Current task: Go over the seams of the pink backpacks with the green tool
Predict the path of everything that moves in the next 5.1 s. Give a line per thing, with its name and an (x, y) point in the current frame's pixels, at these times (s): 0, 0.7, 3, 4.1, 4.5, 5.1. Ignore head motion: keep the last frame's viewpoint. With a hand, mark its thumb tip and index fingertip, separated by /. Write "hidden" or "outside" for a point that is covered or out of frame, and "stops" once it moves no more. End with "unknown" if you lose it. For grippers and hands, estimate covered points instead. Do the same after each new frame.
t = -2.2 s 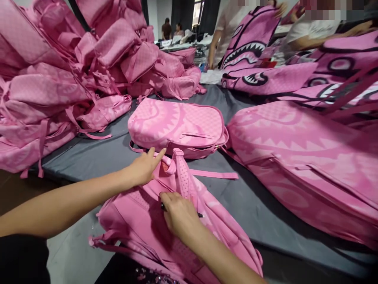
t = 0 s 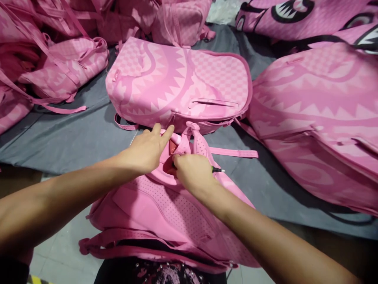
pink shark-print backpack: (168, 209) (169, 213) hidden (167, 204) (159, 200) (163, 186)
green pen-shaped tool: (211, 169) (202, 174) (164, 174) (173, 179) (172, 176) (165, 176)
right hand: (178, 167)/(179, 167) (183, 165)/(184, 165) (165, 181)/(158, 168) (170, 179)/(162, 170) (166, 178)/(158, 171) (162, 179)/(155, 175)

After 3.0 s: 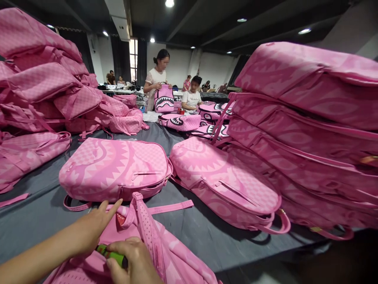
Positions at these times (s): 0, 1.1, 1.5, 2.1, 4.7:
pink shark-print backpack: hidden outside outside (125, 280) (127, 235)
green pen-shaped tool: (113, 256) (117, 257) (117, 254) (110, 257) (169, 192)
right hand: (114, 265)/(107, 249) (114, 258)/(107, 250) (111, 259)/(103, 253) (107, 262)/(99, 259) (148, 186)/(149, 180)

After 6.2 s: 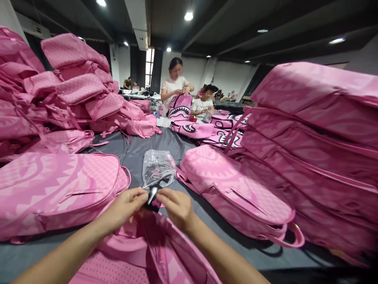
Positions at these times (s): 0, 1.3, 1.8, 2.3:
pink shark-print backpack: (142, 254) outside outside outside
green pen-shaped tool: hidden (168, 238) (155, 232) (178, 227)
small black tag: (152, 200) (122, 239) hidden hidden
left hand: (151, 198)/(150, 201) (103, 246)/(103, 217) (99, 249)/(95, 221) (96, 249)/(91, 223)
right hand: (161, 199)/(154, 197) (132, 241)/(131, 247) (109, 238)/(114, 235) (144, 240)/(144, 248)

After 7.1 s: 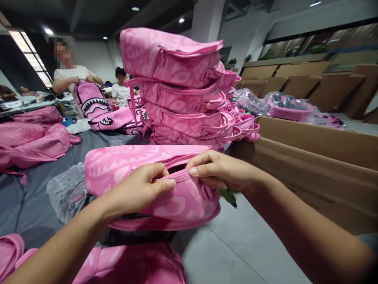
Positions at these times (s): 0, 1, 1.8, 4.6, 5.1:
pink shark-print backpack: (133, 267) (133, 267) (133, 267) hidden outside
pink shark-print backpack: (155, 183) (151, 185) (119, 161) (86, 176) (86, 176)
green pen-shaped tool: (228, 196) (215, 193) hidden (156, 189) (156, 189)
left hand: (176, 180)/(168, 187) (172, 161)/(151, 181) (120, 148)/(110, 164) unknown
right hand: (188, 174)/(192, 179) (171, 171)/(185, 177) (153, 161)/(146, 155) unknown

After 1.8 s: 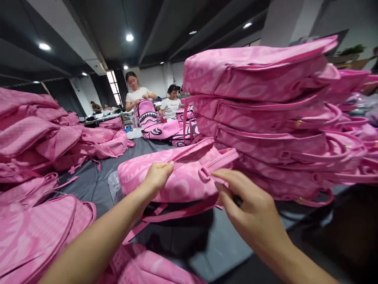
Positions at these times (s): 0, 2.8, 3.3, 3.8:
pink shark-print backpack: (148, 268) hidden (12, 257) (12, 257)
pink shark-print backpack: (174, 174) (140, 178) (140, 178) (145, 160)
right hand: (214, 184)/(205, 175) outside (175, 207)/(172, 200) (174, 170)/(175, 166)

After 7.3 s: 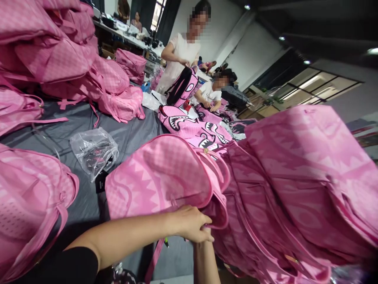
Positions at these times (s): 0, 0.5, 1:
pink shark-print backpack: (165, 181) (156, 180) (156, 171)
left hand: (213, 246)/(209, 231) (183, 228)/(186, 214) (182, 192)/(182, 198)

